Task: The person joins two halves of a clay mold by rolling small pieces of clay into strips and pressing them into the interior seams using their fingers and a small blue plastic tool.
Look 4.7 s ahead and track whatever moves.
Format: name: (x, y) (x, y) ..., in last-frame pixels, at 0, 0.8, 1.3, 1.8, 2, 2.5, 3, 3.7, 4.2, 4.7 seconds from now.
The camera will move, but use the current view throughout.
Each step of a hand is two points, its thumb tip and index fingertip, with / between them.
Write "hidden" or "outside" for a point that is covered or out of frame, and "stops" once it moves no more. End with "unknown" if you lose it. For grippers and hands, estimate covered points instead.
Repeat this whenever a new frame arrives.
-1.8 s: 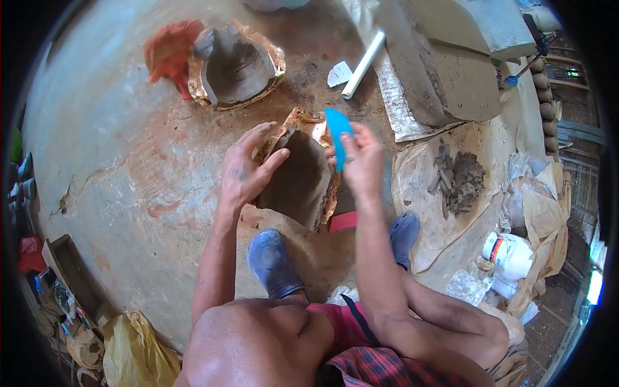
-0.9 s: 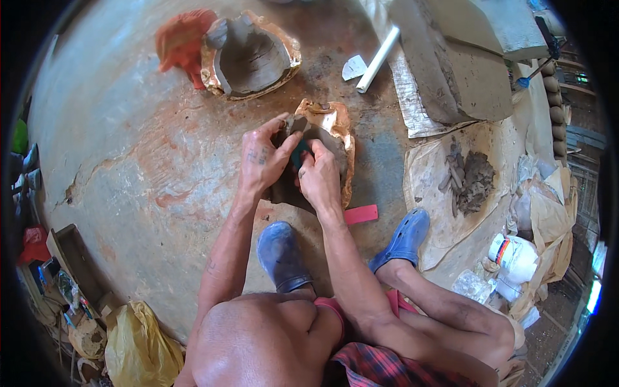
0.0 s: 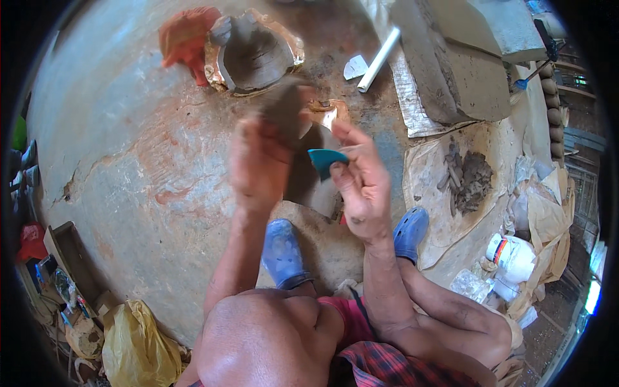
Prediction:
blue plastic scraper: (327, 161) (363, 135) (339, 132) (349, 162) (353, 179) (349, 218) (449, 173) (467, 172) (307, 136) (298, 124)
clay-lined orange mold half: (308, 160) (308, 160) (308, 160) (308, 160) (308, 160) (308, 160) (308, 160) (315, 154) (309, 149) (308, 147)
thin gray clay trimming: hidden hidden hidden (342, 155) (344, 172) (346, 196) (346, 164) hidden hidden hidden
left hand: (232, 116)/(284, 89) (328, 192)/(303, 123) (329, 226)/(332, 160) (330, 223)/(331, 163) (330, 224)/(329, 163) (337, 227)/(342, 167) (292, 168)/(269, 133) (271, 121)/(273, 117) (299, 196)/(266, 174) (317, 192)/(265, 180)
right hand: (336, 164)/(332, 158) (374, 130)/(367, 123) (350, 128)/(343, 121) (357, 157)/(349, 150) (359, 171)/(351, 162) (357, 208)/(350, 202) (450, 170)/(448, 164) (467, 169)/(466, 166) (292, 151)/(287, 137) (281, 147)/(276, 139)

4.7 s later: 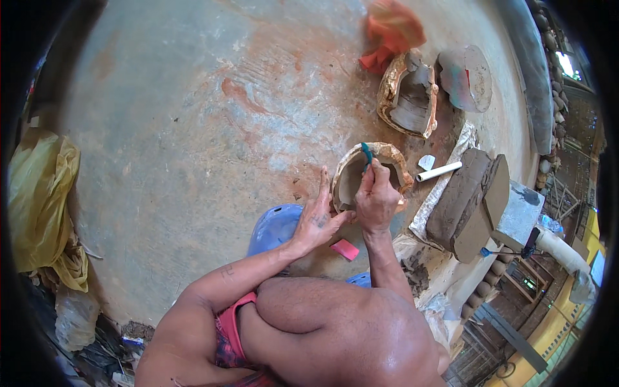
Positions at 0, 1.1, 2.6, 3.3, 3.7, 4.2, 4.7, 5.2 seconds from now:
blue plastic scraper: (368, 156) (429, 218) (445, 222) stops
clay-lined orange mold half: (368, 180) (380, 184) (375, 187) (364, 195) (363, 203) (381, 213) stops
large lump of gray clay: hidden hidden hidden hidden (401, 282) (427, 300) (412, 234) (444, 230)
left hand: (349, 214)/(316, 168) (334, 228)/(337, 198) (390, 154)/(377, 139) (335, 195)/(333, 167) (333, 204)/(328, 178) (352, 203)/(342, 160) (431, 198)/(431, 198) (468, 212)/(474, 161)
right hand: (370, 168)/(374, 161) (441, 218)/(443, 213) (396, 269)/(401, 263) (399, 274)/(413, 272) (402, 278)/(411, 279) (444, 294)/(435, 294) (459, 243)/(461, 205) (444, 261)/(469, 204)

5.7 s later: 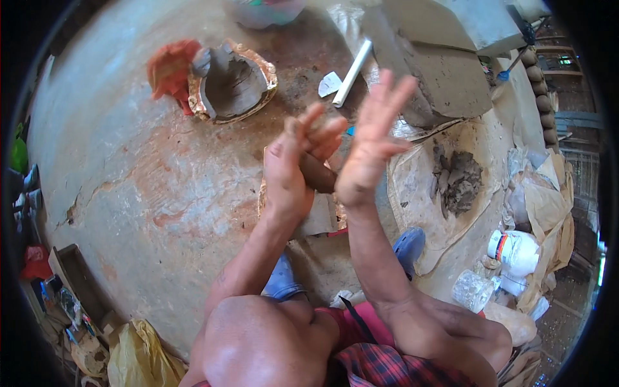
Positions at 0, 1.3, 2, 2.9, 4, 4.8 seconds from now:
clay-lined orange mold half: (311, 203) (311, 203) (311, 203) (311, 203) (311, 203) (296, 193)
large lump of gray clay: (315, 172) (366, 177) (361, 177) (362, 175) (362, 143) (293, 155)
left hand: (291, 126)/(315, 103) (198, 180)/(194, 139) (222, 187)/(199, 156) (264, 187)/(247, 168) (278, 153)/(262, 128) (288, 166)/(279, 163)
right hand: (415, 159)/(409, 80) (375, 178)/(378, 152) (371, 139)/(400, 112) (348, 141)/(366, 114) (376, 147)/(379, 133) (304, 155)/(306, 143)

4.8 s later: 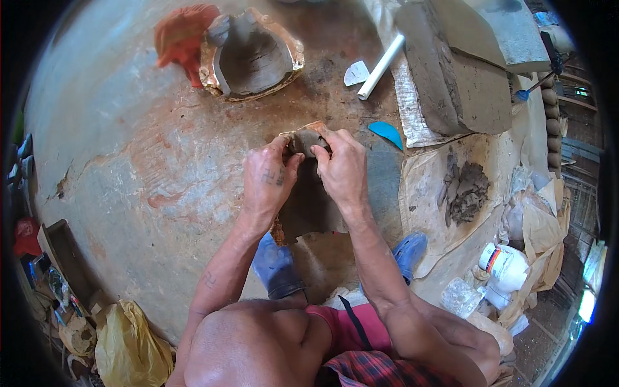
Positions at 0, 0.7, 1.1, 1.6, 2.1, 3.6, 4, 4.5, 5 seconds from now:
clay-lined orange mold half: (308, 188) (313, 187) (315, 184) (309, 186) (319, 186) (327, 187) (323, 189) stops
large lump of gray clay: (306, 144) (298, 157) hidden hidden hidden (334, 150) (336, 154) stops
left hand: (300, 156)/(290, 151) (278, 170)/(275, 153) (280, 171)/(277, 156) (279, 169)/(278, 156) (287, 168)/(288, 164) (300, 161)/(298, 158) stops
right hand: (319, 146)/(323, 133) (322, 123)/(316, 77) (315, 118)/(323, 75) (328, 103)/(328, 62) (328, 124)/(326, 88) (329, 143)/(327, 131) (361, 116)/(362, 108) (336, 181)/(342, 136) (333, 198)/(342, 149)

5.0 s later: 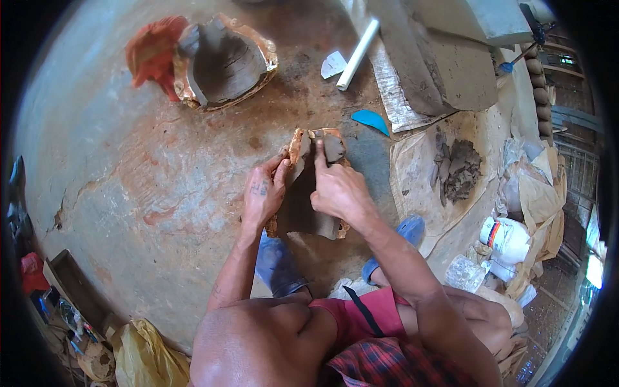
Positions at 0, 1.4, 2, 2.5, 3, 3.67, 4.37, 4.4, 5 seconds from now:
left hand: (284, 159)/(284, 158) (302, 178)/(282, 151) (301, 185)/(287, 153) (303, 185)/(289, 155) (303, 183)/(291, 153) (305, 183)/(295, 153) (302, 185)/(295, 155) (302, 185)/(296, 155) (297, 187)/(286, 159)
right hand: (323, 193)/(326, 142) (370, 171)/(382, 151) (313, 167)/(321, 134) (318, 163)/(324, 132) (323, 153)/(329, 133) (330, 158)/(341, 143) (327, 151)/(342, 142) (326, 151)/(341, 140) (338, 111)/(340, 100)

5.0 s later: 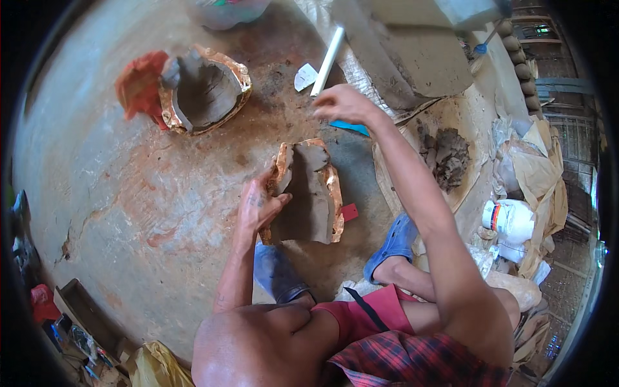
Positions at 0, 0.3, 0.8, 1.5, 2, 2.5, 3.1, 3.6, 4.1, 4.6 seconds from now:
blue plastic scraper: (350, 127) (349, 129) (325, 139) (345, 139) (299, 144) (307, 146) (337, 117) (324, 125) stops
small wad of gray clay: hidden hidden hidden (289, 149) (264, 163) (268, 160) (262, 167) (258, 186) (248, 198) hidden
left hand: (290, 196)/(278, 171) (303, 194)/(281, 165) (324, 175)/(294, 120) (302, 159)/(289, 132) (296, 176)/(258, 140) (297, 172)/(259, 136) (272, 158)/(266, 156) (246, 186)/(237, 159) (221, 177)/(237, 137) (184, 218)/(204, 139)
right hand: (320, 120)/(321, 110) (360, 130)/(360, 117) (332, 137)/(327, 133) (350, 144)/(348, 138) (312, 141)/(309, 136) (315, 141)/(314, 141) (345, 117)/(343, 117) (258, 150)/(247, 118) (236, 219)/(233, 112) (200, 223)/(191, 133)

